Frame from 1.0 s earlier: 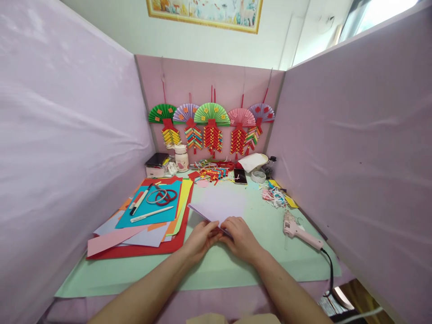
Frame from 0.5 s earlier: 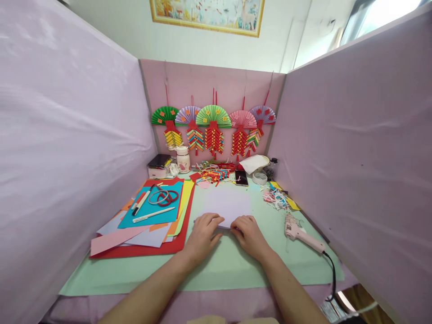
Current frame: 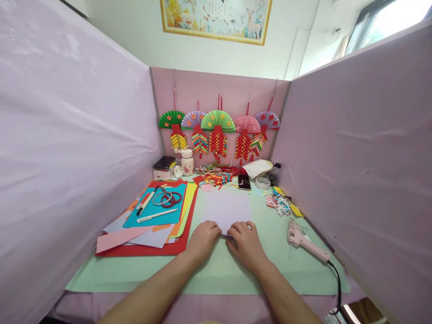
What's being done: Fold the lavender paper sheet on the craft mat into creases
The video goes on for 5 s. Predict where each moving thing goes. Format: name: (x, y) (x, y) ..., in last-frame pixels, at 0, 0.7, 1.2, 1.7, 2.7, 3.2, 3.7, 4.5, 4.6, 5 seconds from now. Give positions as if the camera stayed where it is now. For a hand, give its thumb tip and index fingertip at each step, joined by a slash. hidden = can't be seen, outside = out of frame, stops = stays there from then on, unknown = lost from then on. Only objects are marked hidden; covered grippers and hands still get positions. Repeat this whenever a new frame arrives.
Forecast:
left hand: (219, 233)/(222, 236) (219, 237)/(220, 240) (216, 235)/(215, 237) (213, 232)/(210, 236) (211, 229)/(207, 234) (214, 234)/(214, 238) (213, 235)/(213, 238) (213, 231)/(209, 236) stops
right hand: (231, 239)/(229, 236) (230, 236)/(228, 240) (231, 236)/(233, 237) (236, 234)/(241, 238) (240, 231)/(246, 238) (240, 232)/(246, 238) (237, 234)/(238, 239) (240, 232)/(245, 239) stops

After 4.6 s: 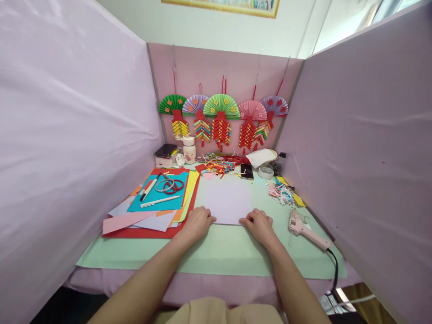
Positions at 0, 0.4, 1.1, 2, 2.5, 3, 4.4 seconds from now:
left hand: (214, 217)/(210, 222) (215, 218)/(209, 221) (212, 218)/(209, 222) (212, 218)/(208, 222) (212, 219)/(207, 222) (209, 219)/(205, 221) (218, 225)/(231, 222)
right hand: (242, 219)/(246, 226) (242, 219)/(247, 226) (243, 219)/(249, 226) (245, 218)/(253, 225) (244, 219)/(253, 225) (246, 219)/(254, 225) (246, 225)/(236, 220)

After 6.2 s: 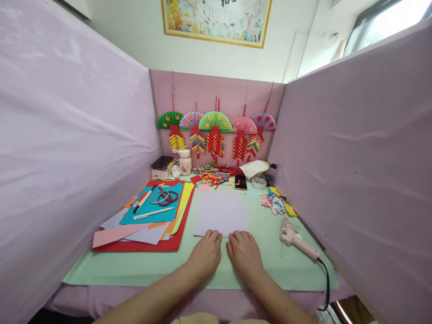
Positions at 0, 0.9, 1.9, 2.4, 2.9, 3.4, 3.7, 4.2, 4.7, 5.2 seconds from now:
left hand: (217, 246)/(223, 243) (214, 247)/(216, 238) (209, 248)/(209, 235) (206, 251)/(207, 236) (203, 252)/(206, 238) (212, 241)/(212, 231) (218, 235)/(216, 239) (219, 233)/(219, 236) (220, 232)/(220, 236) (219, 230)/(217, 233)
right hand: (230, 241)/(229, 240) (238, 241)/(233, 237) (242, 242)/(237, 239) (244, 244)/(240, 236) (245, 241)/(242, 241) (242, 235)/(243, 239) (242, 233)/(243, 237) (226, 232)/(225, 235) stops

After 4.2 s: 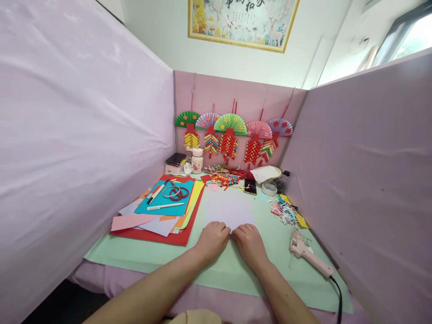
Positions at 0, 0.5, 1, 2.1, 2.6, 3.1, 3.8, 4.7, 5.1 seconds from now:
left hand: (227, 234)/(227, 236) (228, 233)/(227, 237) (227, 230)/(225, 234) (217, 225)/(218, 229) (212, 224)/(216, 227) (212, 221)/(213, 225) (228, 232)/(233, 227) (226, 230)/(227, 233) (225, 229)/(225, 232)
right hand: (234, 233)/(232, 237) (235, 232)/(234, 238) (235, 231)/(234, 236) (239, 229)/(238, 234) (240, 229)/(239, 233) (242, 228)/(240, 233) (238, 230)/(237, 235) (238, 230)/(237, 235) (238, 230)/(242, 236)

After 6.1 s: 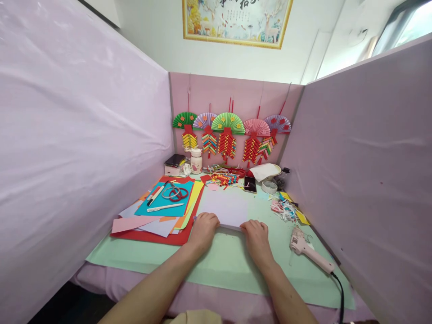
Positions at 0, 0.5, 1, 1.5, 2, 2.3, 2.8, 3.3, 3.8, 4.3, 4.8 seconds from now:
lavender paper sheet: (223, 209) (223, 209) (223, 209) (224, 208) (232, 210) (239, 194) (239, 198) (233, 211) stops
left hand: (218, 223)/(220, 227) (218, 223)/(218, 227) (216, 222)/(218, 227) (215, 223)/(218, 226) (214, 214)/(217, 214) (216, 215)/(215, 217) (228, 226)/(224, 224) (229, 227)/(223, 228) (222, 233)/(228, 228) (223, 234)/(226, 237) (226, 235)/(225, 238)
right hand: (245, 227)/(241, 230) (244, 226)/(243, 232) (246, 227)/(242, 230) (245, 225)/(244, 229) (250, 227)/(249, 227) (245, 230)/(245, 231) (228, 241)/(229, 235) (232, 236)/(231, 238) (236, 234)/(233, 237) (233, 237)/(232, 239) (231, 237)/(230, 240)

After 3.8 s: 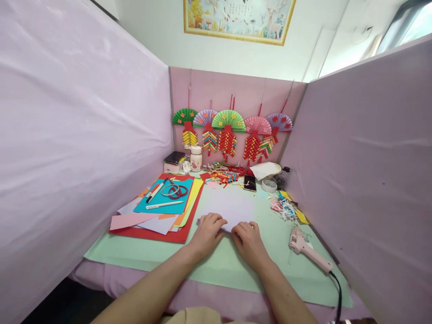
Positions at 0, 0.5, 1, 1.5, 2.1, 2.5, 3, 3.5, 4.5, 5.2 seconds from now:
left hand: (222, 231)/(227, 226) (223, 232)/(225, 235) (225, 233)/(225, 236) (223, 232)/(222, 235) (217, 229)/(216, 232) (216, 228)/(212, 232) (212, 226)/(209, 232) stops
right hand: (235, 233)/(233, 236) (233, 236)/(231, 238) (230, 235)/(230, 238) (231, 233)/(232, 237) (238, 232)/(242, 239) (241, 232)/(245, 239) (243, 231)/(247, 239) (244, 232)/(249, 240) (250, 232)/(257, 241) (249, 233)/(257, 241)

